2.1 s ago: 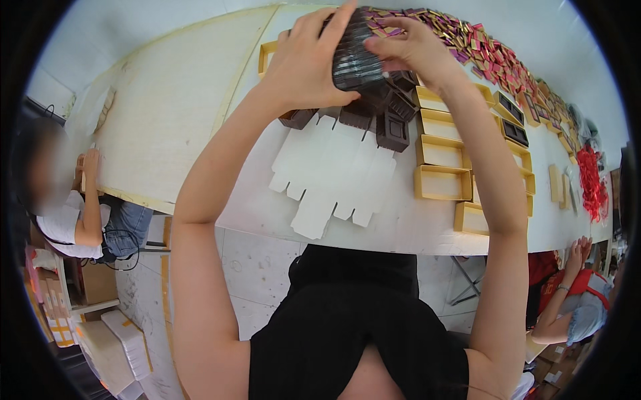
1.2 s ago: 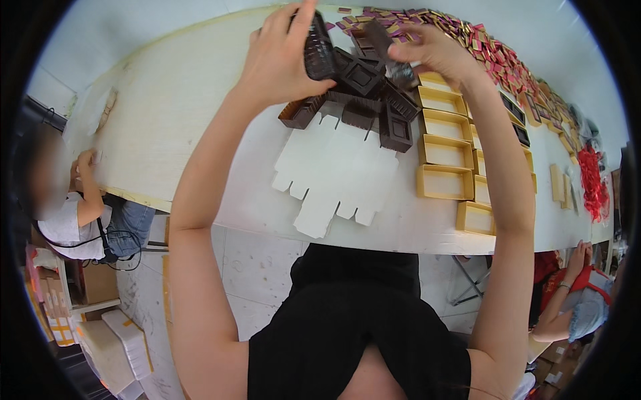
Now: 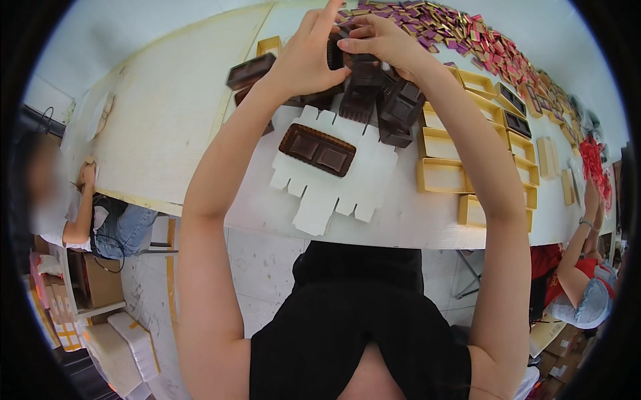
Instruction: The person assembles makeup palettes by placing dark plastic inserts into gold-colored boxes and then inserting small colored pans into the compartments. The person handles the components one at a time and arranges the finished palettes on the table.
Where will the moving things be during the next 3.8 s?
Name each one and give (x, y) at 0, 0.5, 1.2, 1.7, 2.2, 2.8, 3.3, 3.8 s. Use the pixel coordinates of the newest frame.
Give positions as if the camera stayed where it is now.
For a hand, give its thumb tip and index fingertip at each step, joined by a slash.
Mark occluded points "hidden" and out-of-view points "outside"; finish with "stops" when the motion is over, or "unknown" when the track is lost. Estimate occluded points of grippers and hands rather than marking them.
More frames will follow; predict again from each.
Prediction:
stack of dark plastic inserts: (335, 50) (332, 60) (315, 23) (290, 15) (265, 28) stops
dark plastic insert: hidden hidden (400, 43) (411, 34) (488, 82) (477, 87) stops
left hand: (353, 72)/outside (334, 68)/(300, 33) (297, 30)/(315, 28) (275, 23)/(289, 20) (366, 20)/(356, 1) (462, 96)/(463, 81) (471, 93)/(473, 70) (465, 90)/(467, 77)
right hand: (340, 44)/(354, 20) (371, 31)/(372, 21) (384, 46)/(381, 36) (402, 23)/(407, 13) (498, 95)/(488, 78) (481, 97)/(471, 84) (486, 97)/(475, 84) (499, 93)/(489, 79)

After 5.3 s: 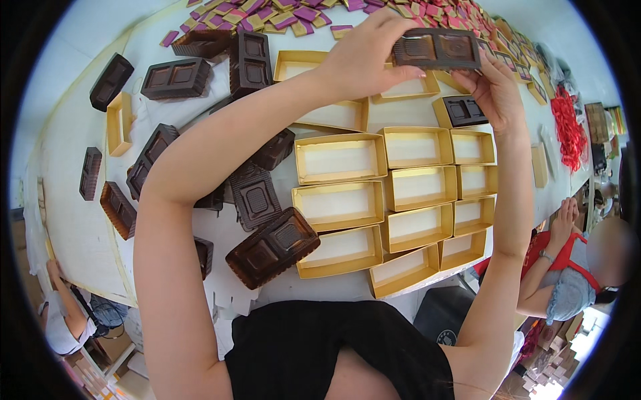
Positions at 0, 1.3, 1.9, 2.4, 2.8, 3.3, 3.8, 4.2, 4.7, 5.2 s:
dark plastic insert: (436, 49) (408, 71) stops
dark plastic insert: (250, 63) (250, 63) (250, 63) (239, 65) (334, 41) (317, 53) (317, 50) (313, 48) (306, 42) (307, 34)
gold box: (302, 66) (302, 66) (302, 66) (302, 66) (302, 66) (307, 66) (310, 64) (309, 62) (303, 55) (307, 46)
left hand: (426, 80)/(420, 31) (378, 91)/(373, 72) (379, 92)/(372, 73) (232, 44)/(227, 43) (284, 45)/(301, 18) (284, 71)/(303, 32) (285, 67)/(282, 53) (280, 64)/(278, 52) (275, 51)/(273, 40) (284, 57)/(278, 42)
right hand: (481, 50)/(462, 46) (444, 79)/(426, 58) (435, 84)/(424, 72) (408, 76)/(395, 33) (356, 53)/(338, 12) (339, 66)/(320, 46) (353, 59)/(345, 47) (347, 55)/(344, 40) (333, 59)/(332, 40) (346, 40)/(338, 14)

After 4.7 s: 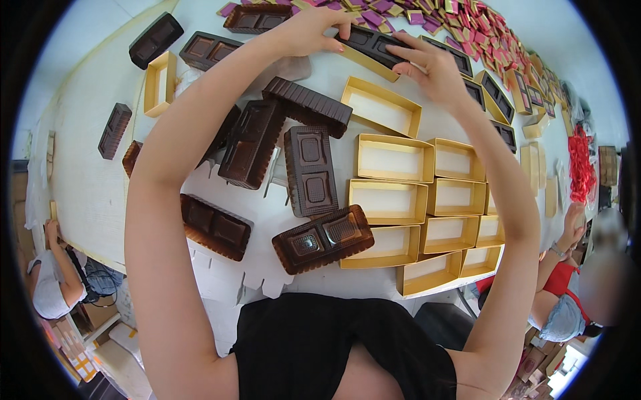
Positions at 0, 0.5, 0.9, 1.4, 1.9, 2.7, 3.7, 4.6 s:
dark plastic insert: (307, 105) (307, 105) (307, 105) (406, 103) (375, 82) (378, 76) stops
dark plastic insert: (311, 170) (311, 170) (311, 170) (311, 170) (311, 170) (311, 170) (444, 138) (388, 105)
gold box: (381, 107) (381, 107) (381, 107) (381, 107) (379, 100) (377, 89) (377, 81) (377, 81)
gold box: (395, 158) (395, 158) (395, 158) (395, 158) (395, 158) (395, 158) (398, 125) (385, 118)
left hand: (336, 46)/(337, 34) (346, 54)/(342, 38) (349, 58)/(348, 40) (363, 87)/(392, 60) (357, 105)/(373, 65) (354, 101)/(366, 64) (375, 132)/(412, 95) (359, 121)/(379, 81)
right hand: (394, 65)/(395, 48) (405, 51)/(402, 24) (403, 62)/(399, 32) (369, 96)/(359, 62) (371, 103)/(363, 67) (405, 102)/(403, 79) (444, 157)/(447, 114) (415, 131)/(410, 94)

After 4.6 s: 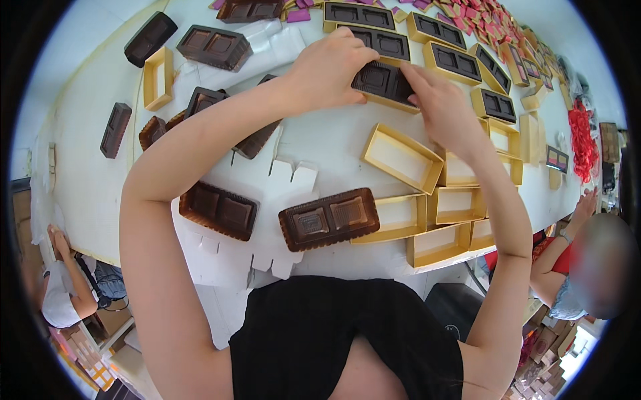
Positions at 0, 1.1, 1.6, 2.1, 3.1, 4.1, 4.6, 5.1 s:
dark plastic insert: (329, 219) (329, 219) (473, 194) (459, 123) (445, 85) (427, 61) (416, 49) (416, 49)
dark plastic insert: (258, 122) (258, 122) (258, 122) (258, 122) (258, 122) (544, 176) (500, 120) (479, 116)
gold box: (384, 94) (374, 84) (375, 91) (376, 104) stops
gold box: hidden hidden hidden (452, 131) (442, 97) (424, 73) (413, 60) (413, 60)
gold box: (504, 138) (504, 138) (504, 138) (504, 138) (504, 138) (504, 138) (487, 129) (470, 121)
left hand: (358, 97)/(374, 57) (341, 190)/(341, 136) (448, 137)/(453, 132) (436, 134)/(442, 94) (418, 98)/(415, 91) (498, 147)/(502, 107) (480, 124)/(489, 94) (452, 126)/(452, 102)
right hand: (413, 104)/(406, 68) (382, 106)/(395, 63) (472, 192)/(495, 143) (461, 132)/(452, 114) (465, 101)/(459, 91) (525, 158)/(542, 120) (495, 125)/(496, 99) (486, 108)/(488, 97)

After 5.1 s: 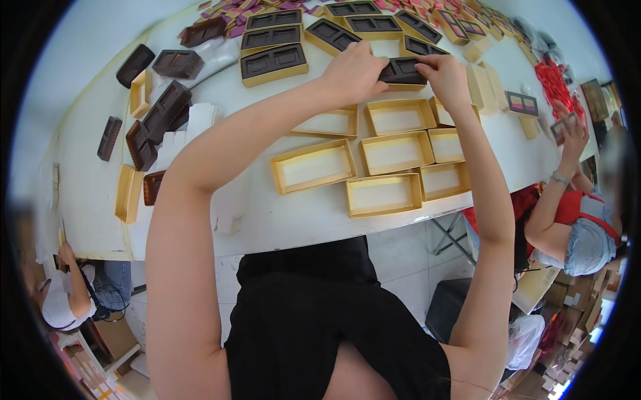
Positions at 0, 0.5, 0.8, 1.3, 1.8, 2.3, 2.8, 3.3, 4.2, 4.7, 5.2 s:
dark plastic insert: (404, 70) (393, 62) (385, 58) stops
dark plastic insert: (165, 110) (165, 110) (165, 78) (339, 108) (291, 98) (290, 100) (290, 97) (292, 92) (295, 88) (289, 82) (289, 82)
dark plastic insert: (177, 64) (177, 64) (177, 64) (177, 64) (177, 64) (177, 64) (177, 64) (177, 64) (177, 64) (255, 55) (304, 147)
gold box: (404, 81) (391, 70) (384, 67) stops
gold box: (322, 121) (322, 121) (322, 121) (316, 121) (295, 111) (294, 112) (293, 109) (296, 104) (299, 99) (293, 91) (293, 91)
left hand: (384, 89)/(379, 69) (267, 66)/(261, 54) (164, 96)/(161, 66) (297, 123)/(315, 69) (274, 123)/(282, 88) (270, 116)/(275, 81) (270, 113)/(273, 78) (272, 115)/(280, 80) (269, 97)/(269, 79) (249, 67)/(250, 27) (284, 171)/(289, 118)
right hand: (418, 66)/(419, 56) (413, 75)/(412, 58) (407, 61)/(407, 37) (363, 121)/(358, 83) (320, 104)/(306, 72) (328, 110)/(313, 98) (322, 97)/(313, 85) (330, 90)/(326, 85) (309, 124)/(304, 79) (289, 81)/(292, 19) (336, 159)/(317, 120)

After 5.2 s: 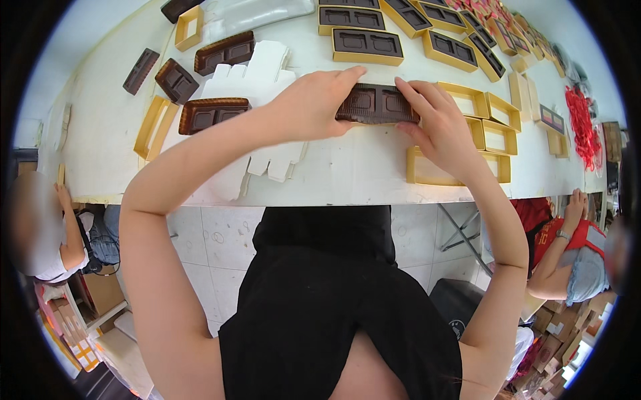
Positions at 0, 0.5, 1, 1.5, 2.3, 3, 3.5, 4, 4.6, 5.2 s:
dark plastic insert: (378, 104) (368, 80) (371, 83) (372, 77) stops
dark plastic insert: (224, 52) (224, 52) (224, 52) (235, 8) (468, 88) (437, 63) (440, 65) (435, 59) (442, 60) (442, 60)
dark plastic insert: outside outside outside outside outside outside outside outside (480, 1) (499, 103)
gold box: (378, 121) (368, 96) (372, 96) (367, 93) (367, 93) (367, 93) (367, 93) (367, 93) (367, 93) hidden
gold box: (462, 101) (462, 101) (462, 101) (462, 101) (457, 97) (432, 74) (436, 74) (432, 68) (437, 66) (437, 66)
left hand: (346, 126)/(366, 74) (349, 101)/(359, 63) (345, 95)/(354, 74) (230, 9)/(228, 10) (430, 92)/(440, 63) (415, 78)/(411, 64) (407, 68)/(404, 58) (409, 71)/(409, 62) outside (474, 106)/(482, 92)
right hand: (403, 123)/(397, 82) (378, 93)/(374, 62) (372, 122)/(374, 71) (348, 111)/(353, 49) (476, 103)/(479, 75) (443, 75)/(432, 49) (468, 88)/(456, 71) (458, 91)/(456, 79) (496, 67)/(523, 30) (497, 118)/(497, 87)

